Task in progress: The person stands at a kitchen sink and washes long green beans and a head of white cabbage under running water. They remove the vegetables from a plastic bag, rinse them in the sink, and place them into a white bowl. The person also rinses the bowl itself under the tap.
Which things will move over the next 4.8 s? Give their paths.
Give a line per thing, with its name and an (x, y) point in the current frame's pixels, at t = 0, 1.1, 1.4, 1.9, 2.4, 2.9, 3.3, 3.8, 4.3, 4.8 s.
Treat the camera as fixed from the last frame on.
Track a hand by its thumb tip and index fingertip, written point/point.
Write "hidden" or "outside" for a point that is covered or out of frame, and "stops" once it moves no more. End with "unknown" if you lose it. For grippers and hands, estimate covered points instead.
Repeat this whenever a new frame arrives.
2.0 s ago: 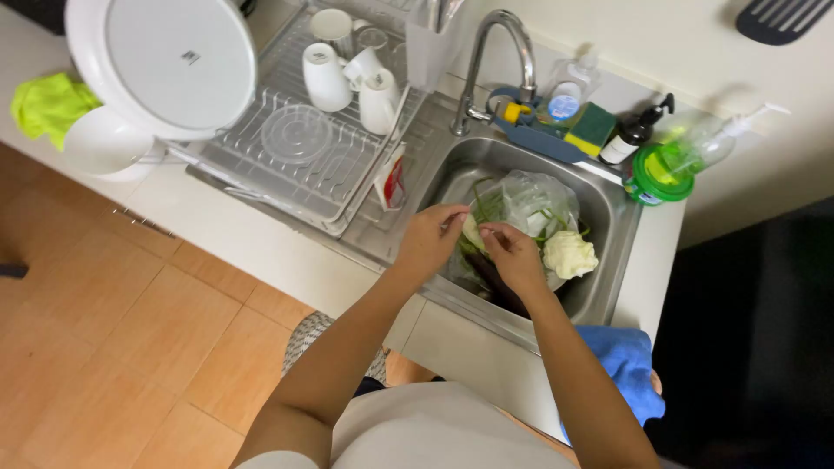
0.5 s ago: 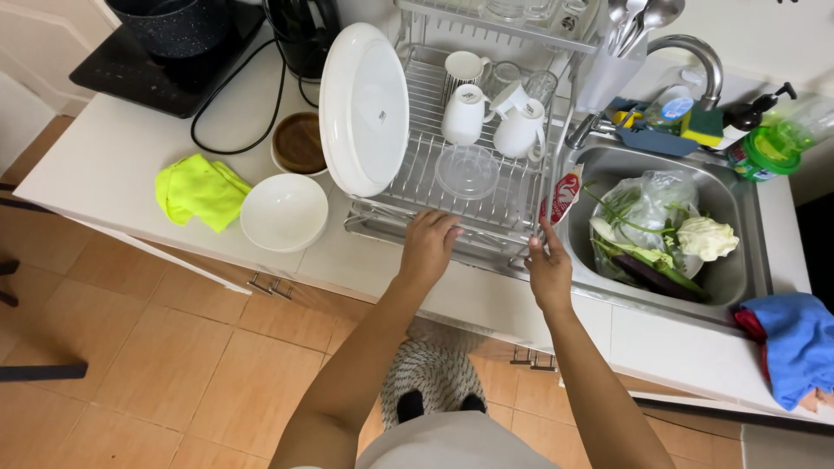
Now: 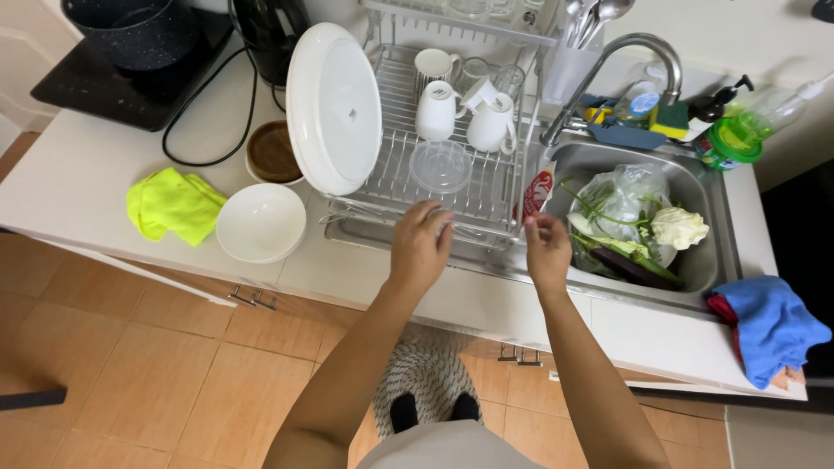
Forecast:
red and white sauce pouch: (537, 195) (711, 228) (779, 216) (783, 204) (777, 200) stops
clear plastic bag: (628, 202) (628, 202) (628, 202) (628, 202) (628, 202) (628, 202) (614, 197) (617, 195) (622, 193) (610, 199)
left hand: (451, 225)/(448, 217) (695, 243)/(699, 227) (740, 233)/(744, 216) (671, 202)/(665, 194) (626, 213)/(621, 210) (591, 222)/(579, 208) (589, 215)/(575, 220) (587, 214)/(579, 213) (622, 197)/(627, 190) (581, 192)/(577, 193)
right hand: (527, 221)/(534, 218) (751, 222)/(738, 222) (821, 220)/(810, 216) (817, 209)/(805, 209) (720, 229)/(738, 217) (607, 231)/(618, 213) (619, 233)/(616, 231) (601, 222)/(601, 220) (582, 215)/(595, 206) (571, 213)/(578, 211)

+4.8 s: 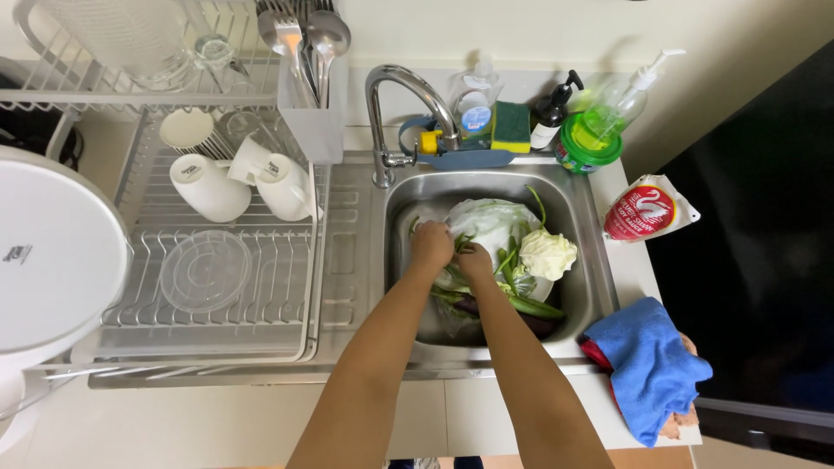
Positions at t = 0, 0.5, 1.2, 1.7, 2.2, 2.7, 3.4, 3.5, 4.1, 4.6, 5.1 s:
clear plastic bag: (490, 228) (473, 236) (474, 227) (485, 233) (452, 257) stops
white cabbage head: (547, 254) (533, 250) (529, 266) (533, 270) (520, 287) stops
left hand: (449, 232)/(447, 233) (428, 217)/(432, 223) (439, 222)/(429, 214) (465, 225)/(464, 206) (584, 346)/(583, 338) (619, 365)/(608, 348) (417, 450)/(408, 443) outside outside/(157, 443) outside/(117, 450) outside/(119, 457)
right hand: (448, 254)/(460, 246) (518, 259)/(534, 235) (525, 268)/(566, 252) (545, 288)/(557, 274) (648, 369)/(680, 345) (629, 402)/(656, 358) (451, 450)/(439, 420) outside/(382, 446) (264, 402)/(282, 360) (233, 409)/(231, 382) (223, 423)/(215, 402)

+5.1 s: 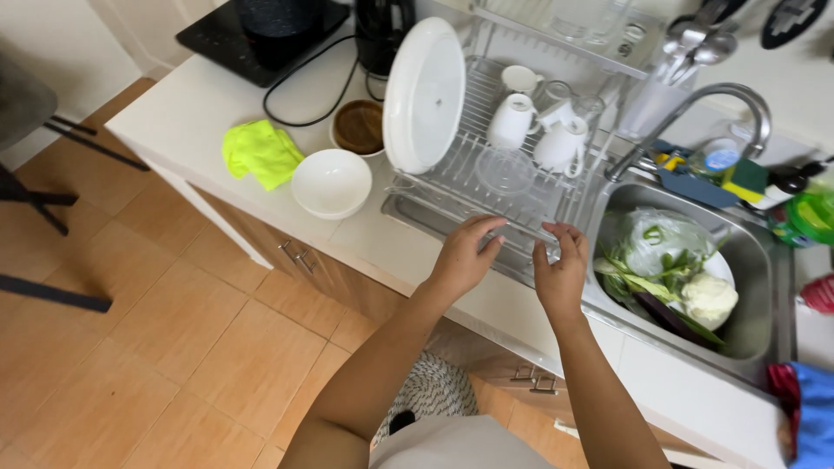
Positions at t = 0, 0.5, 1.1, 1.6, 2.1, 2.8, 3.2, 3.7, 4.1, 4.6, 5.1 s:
clear plastic bag: (665, 242) (665, 242) (665, 242) (665, 242) (665, 242) (665, 242) (665, 242) (665, 242) (675, 229) (748, 238) (743, 251)
bunch of long green beans: (662, 262) (662, 262) (662, 262) (662, 262) (662, 262) (662, 262) (662, 262) (662, 262) (662, 262) (730, 254) (715, 272)
yellow tap handle: (669, 160) (669, 160) (648, 168) (646, 169) (645, 169) (659, 169) stops
left hand: (502, 238)/(504, 219) (617, 246)/(621, 230) (674, 213)/(671, 203) (657, 217)/(655, 210) (656, 222)/(653, 216) (686, 202)/(684, 197) (714, 178)/(704, 189) (658, 212)/(649, 211) (627, 233)/(624, 237) (703, 223)/(690, 230) (697, 235)/(686, 240)
right hand: (539, 243)/(545, 226) (651, 255)/(659, 243) (657, 168)/(664, 152) (659, 161)/(662, 155) (657, 155)/(658, 152) (650, 198)/(642, 192) (677, 205)/(672, 210) (631, 254)/(626, 253) (629, 245)/(625, 266) (705, 248)/(696, 250) (711, 258)/(702, 257)

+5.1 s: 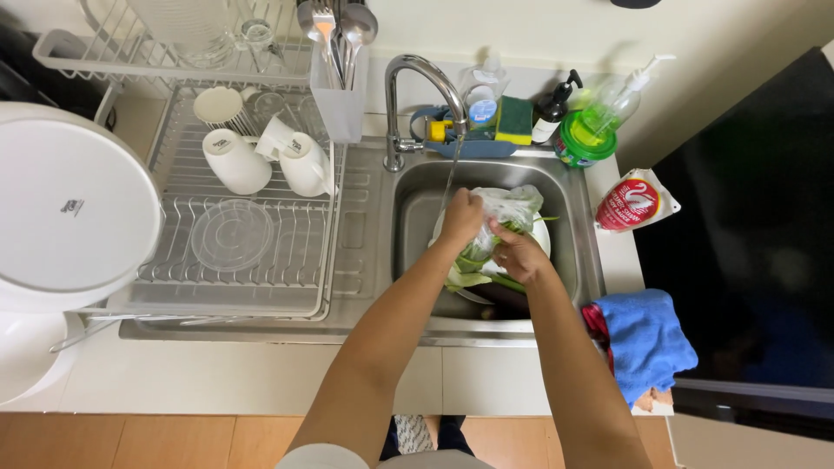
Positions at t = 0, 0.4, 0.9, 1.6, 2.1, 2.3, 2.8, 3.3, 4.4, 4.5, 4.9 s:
clear plastic bag: (506, 214) (508, 209) (512, 229) (446, 241) (469, 224) (485, 223) (496, 212) (504, 176) (469, 221) (461, 213) (438, 165)
bunch of long green beans: (495, 241) (501, 238) (504, 264) (552, 263) (488, 274) stops
left hand: (480, 196)/(476, 203) (481, 235)/(474, 218) (490, 238)/(491, 241) (420, 199)/(429, 206) (475, 194)/(479, 199) (494, 196)/(497, 200) (462, 238)/(459, 199) (457, 176)/(460, 160) (412, 204)/(409, 203) (423, 206)/(415, 196) (440, 186)/(428, 169)
right hand: (493, 223)/(491, 219) (521, 216)/(515, 220) (506, 237)/(498, 233) (579, 220)/(578, 230) (498, 246)/(532, 225) (476, 246)/(503, 209) (530, 165)/(517, 171) (555, 129)/(531, 144) (514, 168)/(505, 172) (486, 163)/(470, 170) (448, 156)/(440, 139)

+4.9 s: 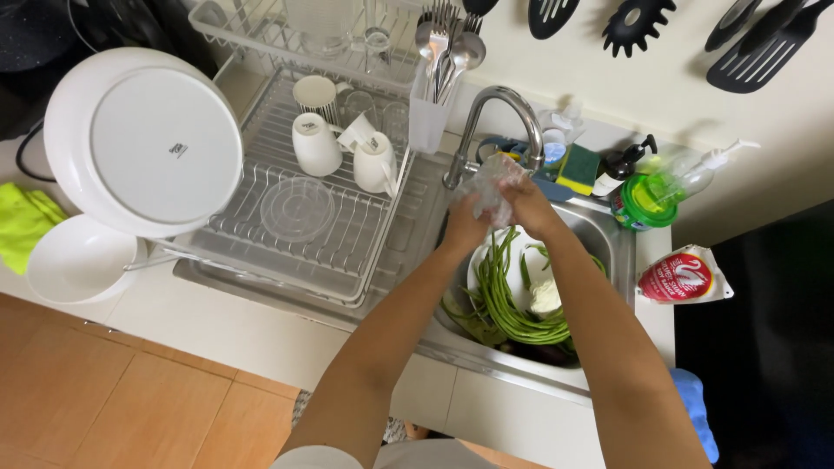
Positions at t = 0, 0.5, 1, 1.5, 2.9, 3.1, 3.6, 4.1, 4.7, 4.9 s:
clear plastic bag: (494, 186) (514, 194) (490, 194) (489, 220) (513, 213) (496, 224) (523, 202) (503, 205) (487, 225) (506, 201)
left hand: (487, 211)/(480, 193) (502, 188)/(493, 176) (454, 153)/(456, 160) (511, 187)/(514, 180) (457, 162)/(457, 160) (505, 194)/(512, 177) (477, 175)/(480, 178) (472, 179)/(475, 179) (506, 184)/(501, 170) (522, 186)/(509, 174)
right hand: (502, 184)/(499, 168) (539, 171)/(537, 158) (513, 202)/(525, 180) (501, 240)/(519, 222) (575, 224)/(583, 216) (514, 205)/(519, 177) (582, 159)/(587, 157) (577, 160)/(571, 167) (512, 178)/(503, 178) (532, 169)/(524, 170)

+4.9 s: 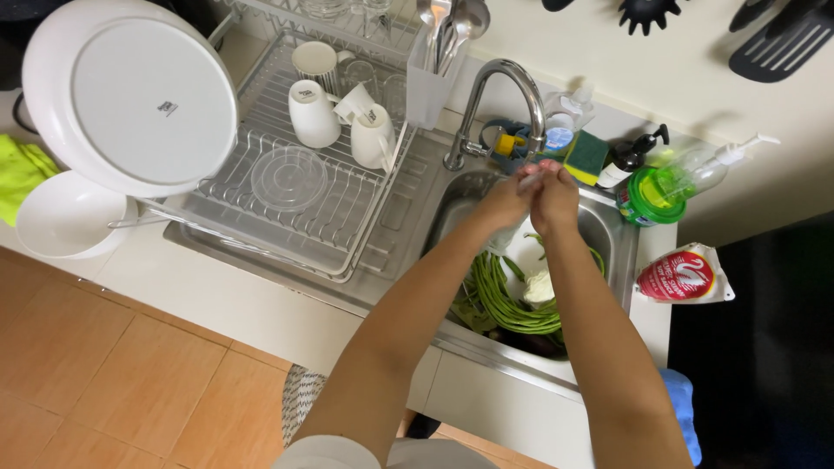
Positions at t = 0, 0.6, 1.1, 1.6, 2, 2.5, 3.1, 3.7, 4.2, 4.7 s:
clear plastic bag: (521, 195) (539, 193) (583, 202) (533, 216) (532, 207) (527, 225) (507, 216) (510, 212) hidden hidden
left hand: (539, 180)/(527, 167) (537, 194)/(530, 215) (535, 223)/(523, 238) (507, 223)/(493, 229) (508, 232)/(500, 240) (513, 219)/(503, 234) (502, 202)/(509, 195) (495, 209)/(502, 200) (499, 184)/(497, 184) (513, 143)/(508, 117)
right hand: (552, 162)/(543, 164) (598, 132)/(572, 156) (665, 99)/(649, 146) (561, 210)/(572, 217) (591, 181)/(568, 188) (584, 207)/(576, 218) (520, 222)/(520, 205) (527, 207)/(524, 199) (518, 175)/(505, 194) (509, 170)/(504, 173)

